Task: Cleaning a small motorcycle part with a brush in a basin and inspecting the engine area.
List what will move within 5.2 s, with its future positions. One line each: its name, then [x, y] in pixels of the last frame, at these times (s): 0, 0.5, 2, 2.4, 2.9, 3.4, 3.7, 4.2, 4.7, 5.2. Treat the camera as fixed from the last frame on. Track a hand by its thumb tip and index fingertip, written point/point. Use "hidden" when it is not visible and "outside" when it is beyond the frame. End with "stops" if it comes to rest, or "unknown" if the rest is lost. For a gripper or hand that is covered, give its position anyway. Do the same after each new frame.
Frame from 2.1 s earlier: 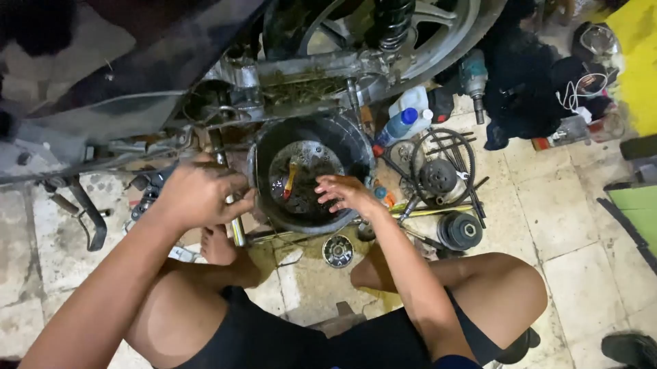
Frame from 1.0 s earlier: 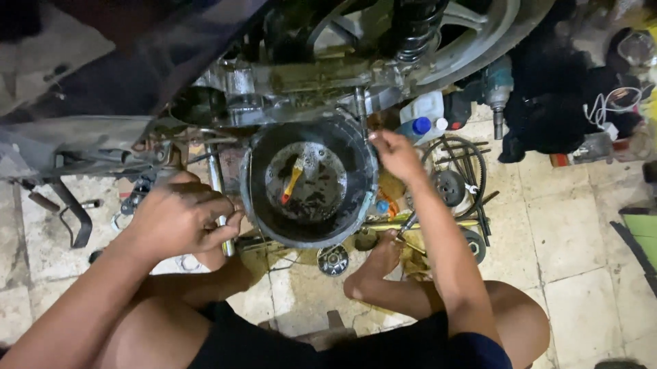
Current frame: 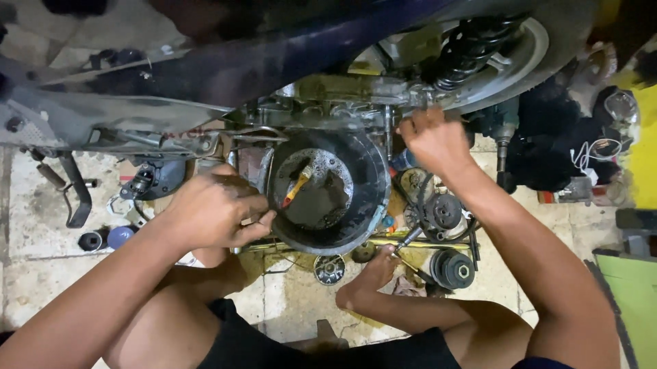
small red-handled cleaning brush: [398, 152] [387, 164] [364, 161] [364, 153] [304, 151] [300, 144] [308, 143] [328, 147] [325, 142] [336, 143]
left hand: [272, 215]/[248, 217] [271, 218]/[252, 216] [268, 223]/[242, 220] [269, 222]/[252, 214] [273, 220]/[258, 211] [308, 333]/[317, 300] [285, 284]/[274, 262] [276, 288]/[264, 263] [275, 260]/[269, 230] [288, 240]/[278, 221]
right hand: [411, 124]/[412, 126] [386, 177]/[383, 167] [360, 176]/[356, 167] [362, 167]/[357, 159] [306, 171]/[301, 163] [301, 143]/[293, 147] [310, 151]/[306, 144] [332, 167]/[329, 157] [328, 166]/[322, 151] [339, 165]/[332, 156]

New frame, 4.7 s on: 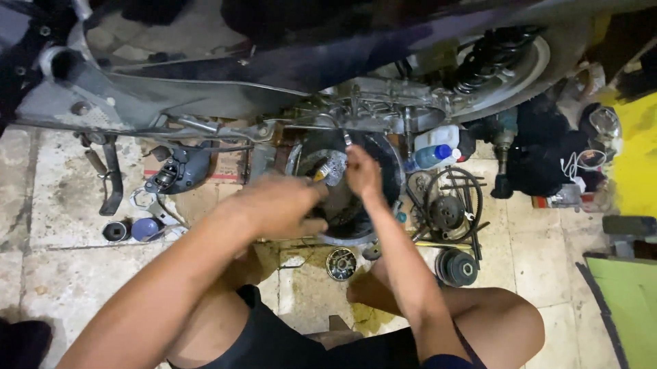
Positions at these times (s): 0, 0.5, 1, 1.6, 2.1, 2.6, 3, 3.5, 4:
small red-handled cleaning brush: [348, 141] [356, 144] [374, 145] [359, 147] [385, 148] [379, 146] [388, 145] [371, 143] [381, 147]
left hand: [325, 235]/[313, 212] [331, 221]/[317, 206] [329, 203]/[303, 200] [332, 202]/[299, 196] [331, 201]/[300, 194] [334, 200]/[302, 193] [332, 200]/[300, 194] [335, 200]/[302, 194] [329, 201]/[300, 192]
right hand: [350, 164]/[344, 151] [358, 164]/[351, 156] [377, 154]/[369, 161] [363, 150]/[349, 155] [382, 164]/[376, 161] [381, 155]/[374, 158] [390, 154]/[383, 155] [374, 143]/[364, 149] [384, 153]/[375, 169]

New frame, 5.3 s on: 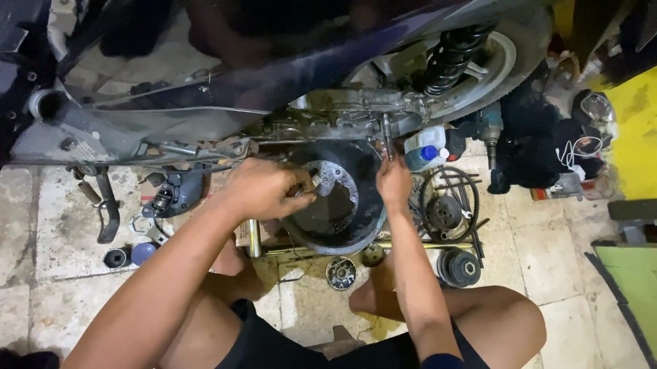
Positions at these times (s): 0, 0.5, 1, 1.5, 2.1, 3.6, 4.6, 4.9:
small red-handled cleaning brush: [388, 153] [373, 154] [377, 147] [361, 151] [373, 153] [363, 148] [355, 148] [353, 151]
right hand: [386, 159]/[387, 155] [378, 155]/[366, 159] [377, 154]/[374, 146] [365, 153]/[353, 159] [377, 147]/[365, 158] [364, 161]/[365, 151] [362, 166]/[356, 150] [360, 161]/[355, 153]

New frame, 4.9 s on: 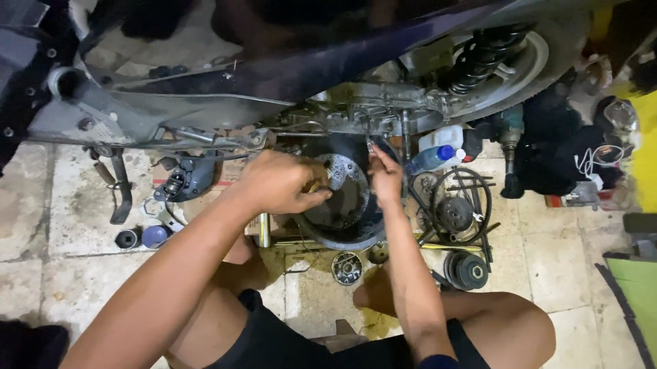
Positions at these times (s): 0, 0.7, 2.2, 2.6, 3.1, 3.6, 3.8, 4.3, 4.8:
small red-handled cleaning brush: [370, 147] [354, 151] [333, 146] [324, 150] [320, 135] [305, 126] [315, 134] [310, 128] [271, 143]
left hand: [328, 203]/[298, 195] [330, 207]/[298, 199] [313, 227]/[299, 218] [316, 226]/[298, 215] [320, 204]/[305, 196] [336, 207]/[320, 206] [333, 206]/[318, 207] [329, 204]/[313, 206] [335, 209]/[316, 207]
right hand: [376, 157]/[372, 148] [358, 163]/[353, 161] [337, 154]/[329, 160] [326, 144]/[314, 153] [321, 142]/[313, 143] [295, 135]/[293, 139] [316, 138]/[304, 150] [311, 128]/[301, 149] [271, 150]/[267, 153]

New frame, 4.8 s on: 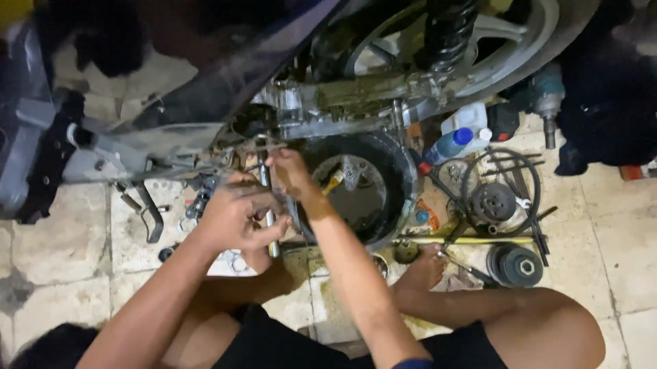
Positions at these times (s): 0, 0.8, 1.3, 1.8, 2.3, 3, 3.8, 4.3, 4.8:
small red-handled cleaning brush: [269, 152] [287, 141] [285, 159] [291, 146] [291, 140] [322, 134] [268, 161] [242, 155] [246, 155]
left hand: [293, 217]/[275, 217] [289, 210]/[271, 212] [290, 210]/[276, 213] [289, 211]/[275, 213] [285, 212]/[273, 214] [276, 217]/[264, 218] [276, 212]/[268, 216] [278, 210]/[268, 215] [281, 209]/[270, 214]
right hand: [270, 158]/[267, 162] [287, 142]/[280, 156] [285, 150]/[285, 147] [289, 137]/[286, 136] [289, 150]/[288, 156] [338, 174]/[320, 142] [267, 159]/[260, 153] [240, 157]/[239, 160] [238, 165]/[241, 157]

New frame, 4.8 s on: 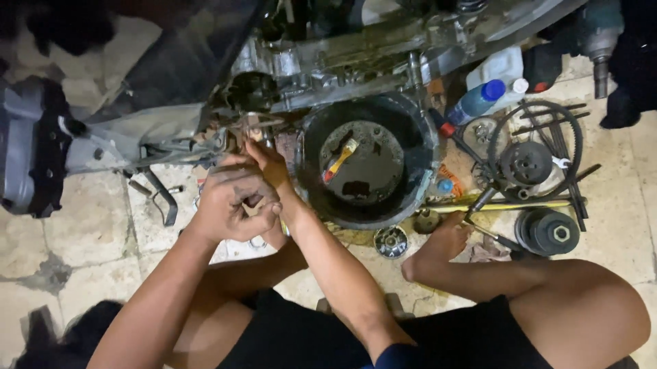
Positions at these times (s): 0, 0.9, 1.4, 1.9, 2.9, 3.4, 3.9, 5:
small red-handled cleaning brush: [247, 136] [274, 125] [268, 134] [248, 127] [242, 131] [248, 125] [253, 121] [256, 118]
right hand: [239, 148]/[243, 139] [272, 132]/[268, 138] [264, 136]/[262, 139] [248, 144]/[247, 138] [260, 147]/[258, 130] [234, 165]/[245, 146] [259, 132]/[264, 128] [259, 116]/[257, 141]

